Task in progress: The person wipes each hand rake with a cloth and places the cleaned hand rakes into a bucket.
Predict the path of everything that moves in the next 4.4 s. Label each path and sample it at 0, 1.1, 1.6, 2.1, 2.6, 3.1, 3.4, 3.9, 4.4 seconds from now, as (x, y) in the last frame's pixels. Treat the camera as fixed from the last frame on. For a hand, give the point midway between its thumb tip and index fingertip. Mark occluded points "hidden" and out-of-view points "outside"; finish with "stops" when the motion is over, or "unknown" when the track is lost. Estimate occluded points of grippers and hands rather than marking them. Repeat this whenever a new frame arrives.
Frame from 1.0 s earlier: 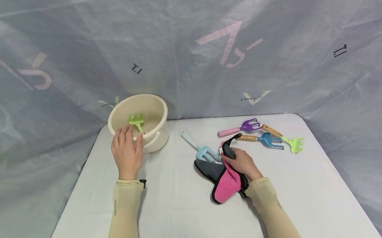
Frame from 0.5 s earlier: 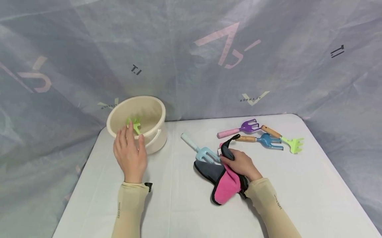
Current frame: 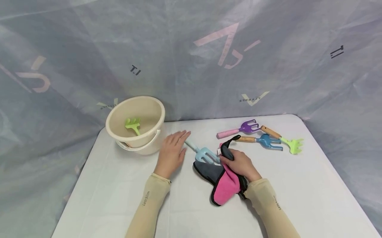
light blue hand rake: (199, 151) (191, 150) (197, 157) (196, 156) (201, 157) (203, 158) (204, 158) stops
pink and gray cloth: (223, 177) (224, 171) (226, 161) (219, 169) (212, 177) (214, 176) (216, 174) (220, 170) (222, 169)
left hand: (187, 141) (190, 159) (196, 166) (196, 166) (202, 168) (204, 168) (203, 170) stops
right hand: (223, 157) (233, 143) (242, 138) unknown

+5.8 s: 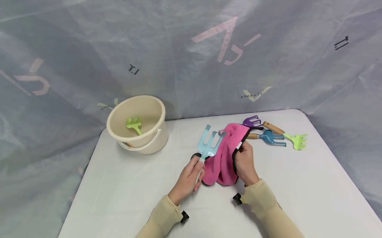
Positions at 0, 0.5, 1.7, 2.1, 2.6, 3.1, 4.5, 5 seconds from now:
light blue hand rake: (204, 156) (206, 160) (210, 160) (213, 160) (215, 162) (215, 162) (204, 154) (201, 153)
pink and gray cloth: (224, 155) (218, 164) (221, 166) (223, 166) (227, 165) (228, 165) hidden hidden
left hand: (204, 166) (208, 170) (214, 170) (214, 172) (215, 173) (214, 172) (204, 162) (202, 160)
right hand: (230, 140) (216, 153) (218, 151) (221, 148) (229, 142) (230, 144) unknown

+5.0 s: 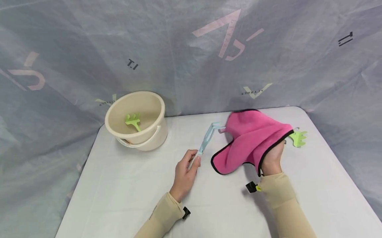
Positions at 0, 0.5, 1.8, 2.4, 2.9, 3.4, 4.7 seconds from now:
light blue hand rake: (201, 150) (205, 149) (208, 150) (210, 152) (214, 157) (203, 148) (214, 151)
pink and gray cloth: hidden (216, 161) (223, 160) (228, 161) (241, 148) (219, 159) (219, 168)
left hand: (202, 157) (205, 158) (206, 159) (208, 161) (210, 164) (202, 157) (213, 166)

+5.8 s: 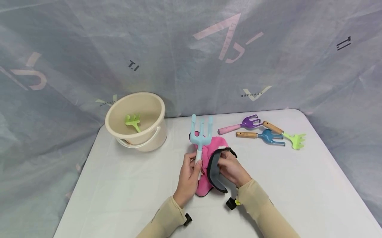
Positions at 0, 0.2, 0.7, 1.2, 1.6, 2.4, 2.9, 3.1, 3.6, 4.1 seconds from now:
light blue hand rake: (200, 146) (205, 149) (204, 142) (196, 153) (192, 159) (182, 156) (181, 175) (180, 171) (181, 160) (190, 168)
pink and gray cloth: (211, 171) (210, 172) (217, 171) (214, 179) (212, 185) (206, 179) (211, 195) (209, 195) (203, 179) (212, 176)
left hand: (201, 158) (207, 162) (204, 161) (196, 153) (190, 162) (179, 153) (176, 168) (174, 162) (176, 157) (181, 167)

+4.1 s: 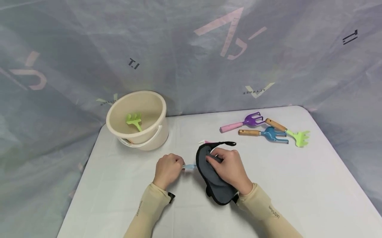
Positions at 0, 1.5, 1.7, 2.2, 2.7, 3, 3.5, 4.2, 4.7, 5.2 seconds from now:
light blue hand rake: (192, 167) (201, 164) (194, 158) (159, 136) (124, 119) (131, 115) (147, 122) stops
pink and gray cloth: (215, 175) hidden (218, 175) (221, 171) (221, 171) (221, 171) (221, 171) (221, 171) (221, 168) (206, 169)
left hand: (183, 166) (194, 170) (187, 163) (157, 145) (124, 134) (122, 130) (124, 129) (133, 130) (151, 139) (193, 154)

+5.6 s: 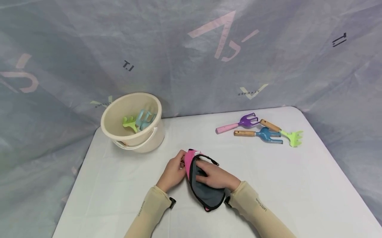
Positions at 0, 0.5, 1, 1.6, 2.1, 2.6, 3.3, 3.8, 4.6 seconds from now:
pink and gray cloth: (204, 180) (200, 178) (194, 182) (193, 182) (188, 176) (180, 164) (185, 167) (186, 174) (183, 172)
purple hand rake with pink handle: (239, 124) (239, 124) (240, 123) (239, 124) (236, 119) (232, 126) (195, 155) (190, 162) (190, 161)
left hand: (189, 162) (176, 163) (169, 170) (169, 169) (167, 152) (158, 145) (174, 151) (181, 157) (169, 153)
right hand: (194, 174) (207, 148) (229, 127) (229, 130) (233, 135) (232, 131) (197, 163) (192, 167) (193, 169)

